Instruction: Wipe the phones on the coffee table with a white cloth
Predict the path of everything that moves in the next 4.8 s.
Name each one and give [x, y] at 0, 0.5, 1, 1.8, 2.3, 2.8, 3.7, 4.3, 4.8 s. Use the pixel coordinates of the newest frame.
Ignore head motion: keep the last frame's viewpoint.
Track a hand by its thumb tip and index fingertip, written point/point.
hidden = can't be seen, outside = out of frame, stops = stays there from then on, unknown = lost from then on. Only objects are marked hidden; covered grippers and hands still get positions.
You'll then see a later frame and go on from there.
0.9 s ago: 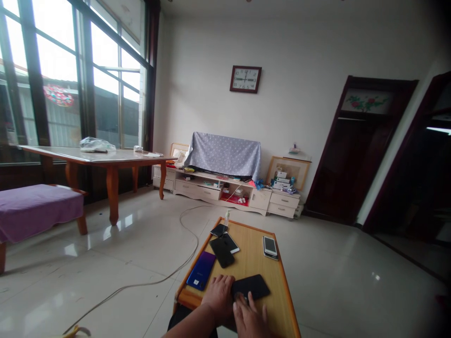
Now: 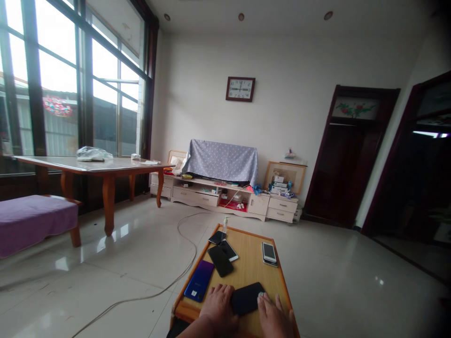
small white wiping cloth: [261, 297] [260, 297] [260, 296] [260, 294] [236, 294] [251, 284] [261, 284] [264, 284] [257, 290]
left hand: [235, 321]/[236, 298] [236, 322]/[235, 299] [237, 318]/[236, 298] [236, 317]/[236, 297] [235, 313]/[232, 285] stops

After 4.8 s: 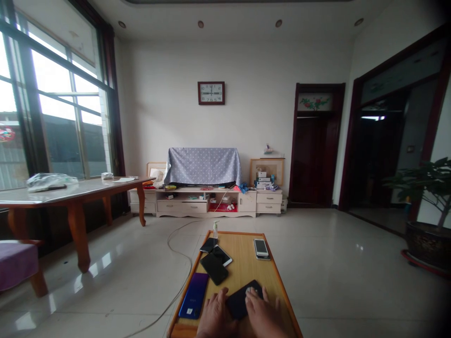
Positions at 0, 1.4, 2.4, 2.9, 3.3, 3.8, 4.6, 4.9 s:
small white wiping cloth: [251, 291] [260, 299] [232, 301] [239, 288] [259, 285] [241, 301] [263, 295] [245, 310]
right hand: [248, 301]/[244, 295] [257, 307]/[255, 300] [232, 307]/[223, 304] [237, 296]/[233, 292] [257, 293]/[257, 284] [238, 310]/[233, 302] [259, 303]/[257, 297] [242, 320]/[239, 314]

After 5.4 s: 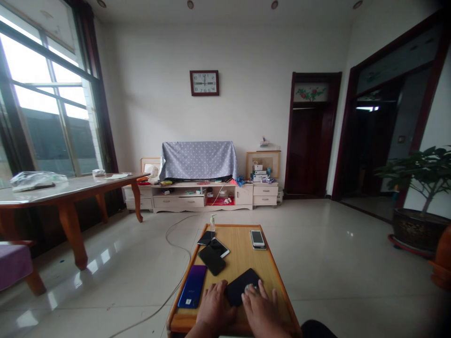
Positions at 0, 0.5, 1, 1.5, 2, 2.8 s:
small white wiping cloth: [249, 288] [260, 281] [254, 281] [241, 289] [231, 293] [231, 291]
right hand: [246, 294]/[244, 291] [254, 287]/[255, 283] [249, 288]/[247, 284] [239, 295]/[234, 294] [228, 299]/[222, 296] [229, 296]/[223, 294]

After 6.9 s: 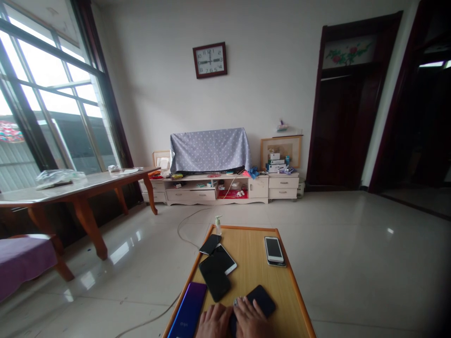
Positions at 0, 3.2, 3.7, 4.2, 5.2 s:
small white wiping cloth: [236, 302] [233, 308] [260, 297] [236, 313] [239, 302]
left hand: [229, 327]/[234, 309] [222, 326]/[225, 297] outside/[229, 306] [229, 336]/[229, 303] outside/[231, 307]
right hand: [240, 320]/[232, 305] [236, 321]/[229, 309] [260, 316]/[253, 301] [234, 328]/[230, 316] [239, 321]/[233, 305]

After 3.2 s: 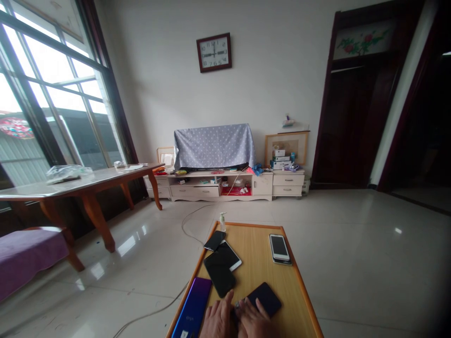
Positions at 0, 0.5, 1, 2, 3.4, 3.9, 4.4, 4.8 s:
red phone with black screen: [256, 306] [253, 310] [258, 309] [259, 310] [258, 312] [251, 315] [260, 313] [252, 316]
small white wiping cloth: [239, 305] [266, 296] [243, 310] [245, 299] [265, 311] [258, 289] stops
left hand: [229, 322]/[231, 294] outside/[235, 303] [236, 334]/[235, 300] outside/[237, 304] outside/[239, 307] outside/[239, 309] outside/[239, 309] outside/[239, 309]
right hand: [243, 318]/[235, 306] [267, 315]/[260, 299] [241, 326]/[236, 313] [245, 318]/[240, 302] [266, 331]/[259, 316] [257, 307]/[252, 291] unknown

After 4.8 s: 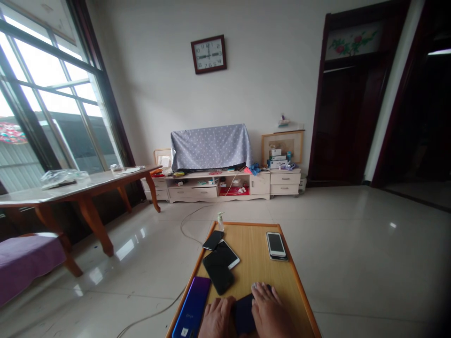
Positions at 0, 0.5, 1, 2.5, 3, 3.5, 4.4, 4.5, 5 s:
red phone with black screen: [249, 311] [257, 308] [252, 311] [262, 311] [271, 316] [264, 313] [263, 312] [265, 314] [261, 311]
small white wiping cloth: [255, 285] [247, 308] [265, 293] [277, 297] [288, 287] [286, 290] [289, 292] [282, 301] [271, 305]
right hand: [255, 304]/[249, 289] [248, 329]/[241, 313] [263, 310]/[259, 293] [285, 302]/[274, 298] [297, 288]/[288, 284] [287, 290]/[281, 291] [292, 289]/[286, 289] [286, 295]/[280, 296] [281, 307]/[269, 302]

